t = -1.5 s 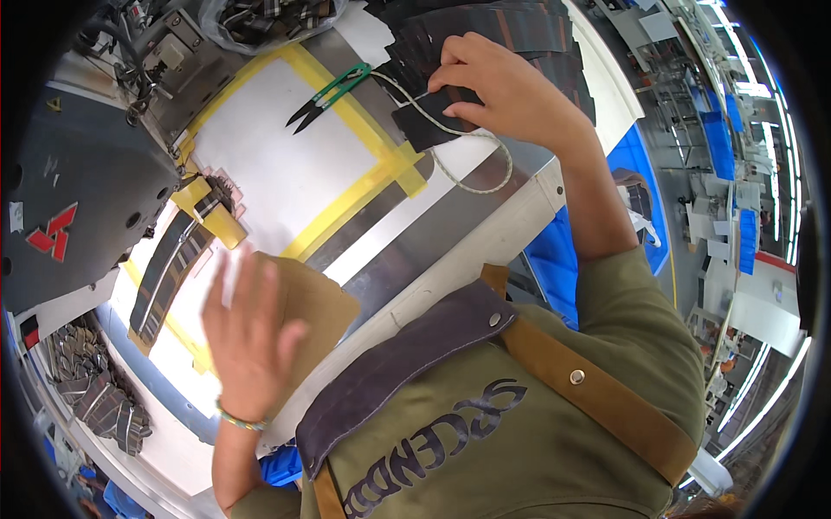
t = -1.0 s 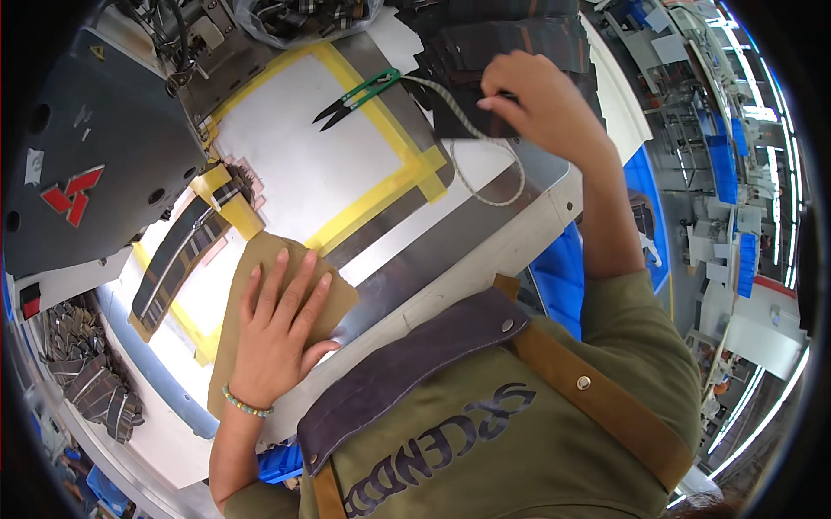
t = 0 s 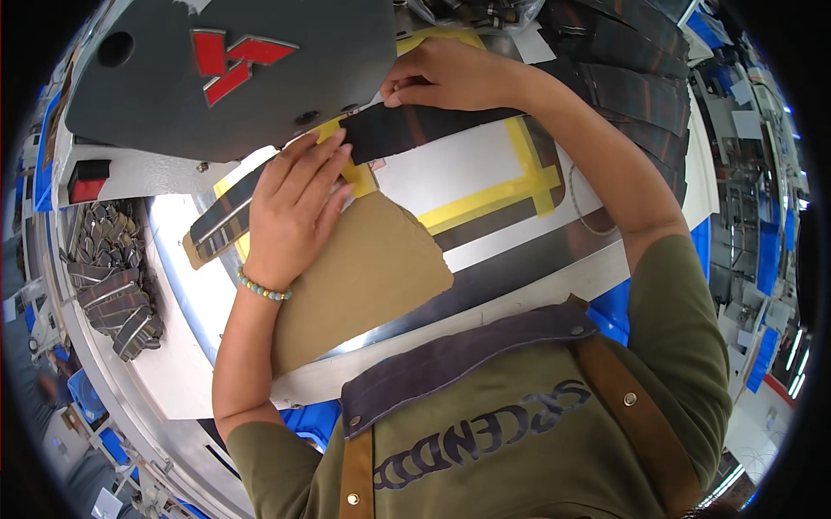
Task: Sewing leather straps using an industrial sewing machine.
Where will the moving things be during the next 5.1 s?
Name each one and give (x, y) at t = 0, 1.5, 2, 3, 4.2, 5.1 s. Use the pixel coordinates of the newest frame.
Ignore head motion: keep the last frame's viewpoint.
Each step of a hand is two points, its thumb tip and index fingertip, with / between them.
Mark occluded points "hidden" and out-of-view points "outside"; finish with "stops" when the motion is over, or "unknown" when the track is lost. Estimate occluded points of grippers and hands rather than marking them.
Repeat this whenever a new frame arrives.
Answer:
striped fabric strip with metal zipper: (241, 208) (243, 208) (239, 208) (239, 207) (218, 192) (241, 207)
dark plaid fabric strip: (435, 122) (498, 85) (489, 84) (491, 85) (484, 59) (485, 87)
left hand: (345, 191)/(344, 149) (348, 196)/(347, 154) (343, 182)/(350, 149) (313, 191)/(339, 149) (288, 137)/(278, 130) (340, 147)/(331, 158)
right hand: (392, 103)/(395, 96) (403, 160)/(371, 154) (416, 143)/(383, 155) (412, 154)/(375, 154) (397, 111)/(378, 108) (405, 154)/(373, 137)

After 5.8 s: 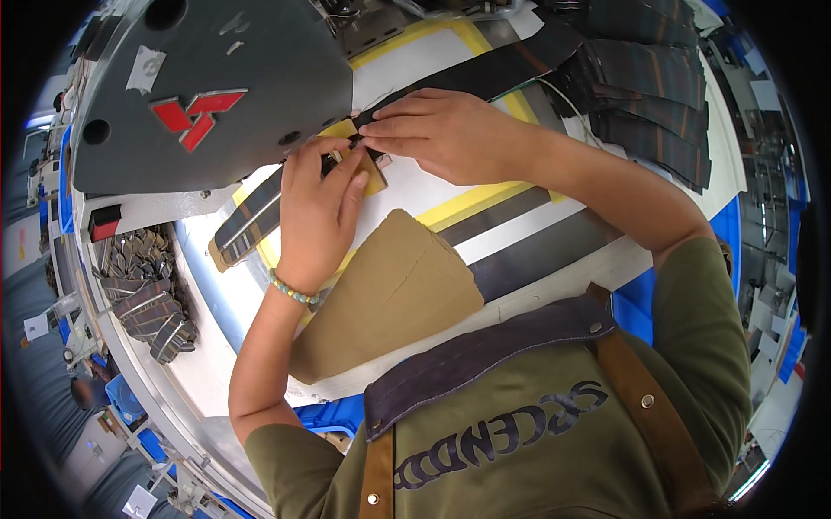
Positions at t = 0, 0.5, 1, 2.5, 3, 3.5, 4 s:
striped fabric strip with metal zipper: (266, 210) (254, 218) (257, 212) (237, 208) (241, 202) stops
dark plaid fabric strip: (478, 78) (477, 78) (474, 77) (471, 42) (463, 49) (470, 60) (466, 62)
left hand: (357, 181)/(359, 147) (352, 182)/(322, 134) (346, 196)/(335, 145) (321, 152)/(316, 131) (323, 159)/(320, 133) (324, 174)/(325, 133) (328, 174)/(324, 133)
right hand: (416, 152)/(374, 143) (414, 155)/(378, 143) (415, 157)/(375, 140) (392, 104)/(367, 95) (388, 142)/(353, 134) (395, 140)/(367, 120) (393, 139)/(371, 120)

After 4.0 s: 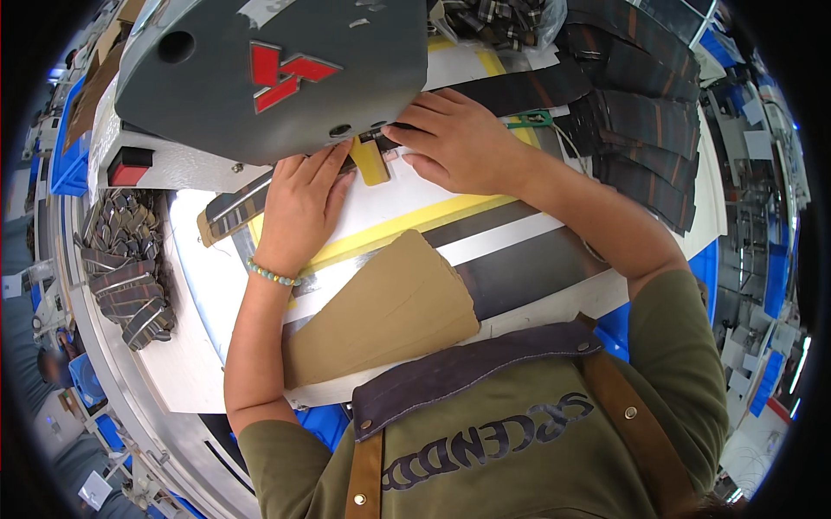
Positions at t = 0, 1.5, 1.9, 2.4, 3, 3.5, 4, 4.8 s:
left hand: (341, 178)/(346, 137) (333, 185)/(330, 150) (338, 187)/(331, 151) (339, 187)/(332, 150) (338, 186)/(331, 147) (336, 185)/(330, 145) (335, 185)/(327, 145) (305, 187)/(322, 148)

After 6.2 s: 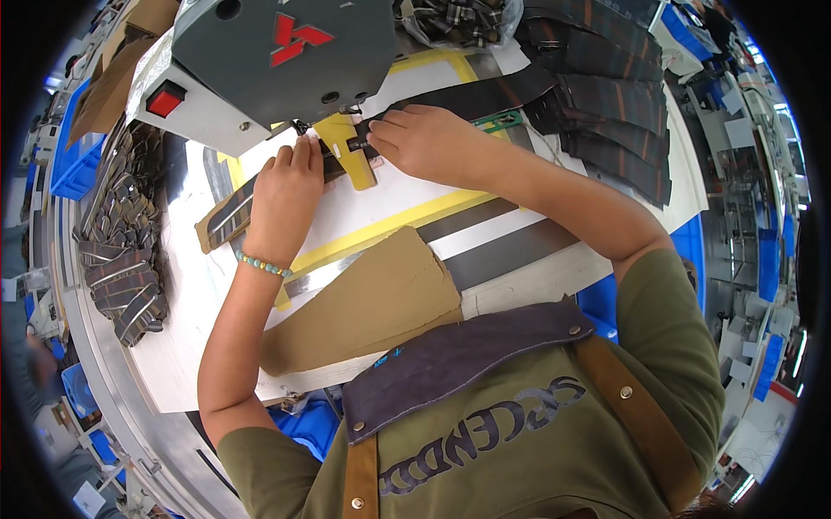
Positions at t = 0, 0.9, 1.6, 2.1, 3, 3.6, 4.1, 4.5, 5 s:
striped fabric strip with metal zipper: (244, 205) (363, 255) (345, 271) (344, 270) (324, 261) (349, 238) (387, 245) (393, 249) (407, 252)
dark plaid fabric strip: (465, 99) (470, 147) (480, 136) (442, 178) (484, 102) (432, 109) (432, 114) stops
green thread snips on a cord: (495, 121) hidden hidden (369, 137) (455, 106) (503, 94) stops
left hand: (301, 175)/(308, 141) (398, 201)/(395, 183) (389, 220)/(384, 202) (386, 221)/(384, 199) (355, 228)/(360, 217) (375, 180)/(362, 167) (355, 155)/(359, 179) (377, 175)/(375, 176) (391, 176)/(386, 176)
right hand: (401, 149)/(380, 135) (476, 115)/(457, 91) (493, 72)/(484, 67) (377, 163)/(361, 161) (387, 146)/(389, 134) (397, 169)/(408, 194) (395, 164)/(404, 183) (397, 156)/(411, 183) (391, 162)/(433, 184)

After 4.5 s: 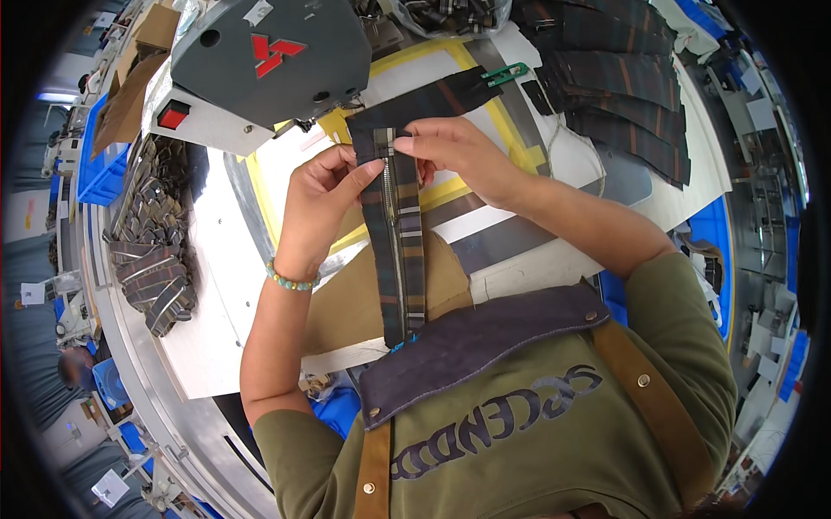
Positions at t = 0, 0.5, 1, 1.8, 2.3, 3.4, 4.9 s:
dark plaid fabric strip: (426, 103) (429, 106) (429, 110) (431, 108) (431, 109) (435, 104) (410, 110)
left hand: (378, 164)/(376, 166) (391, 165)/(388, 165) (368, 158)/(381, 148) (382, 170)/(379, 158) (386, 175)/(385, 156) (386, 169)/(386, 168) (360, 183)/(354, 179)
right hand: (393, 145)/(410, 169) (389, 152)/(433, 170) (386, 171)/(406, 185) (398, 155)/(413, 178) (393, 159)/(411, 184) (391, 166)/(402, 156) (411, 131)/(402, 155)

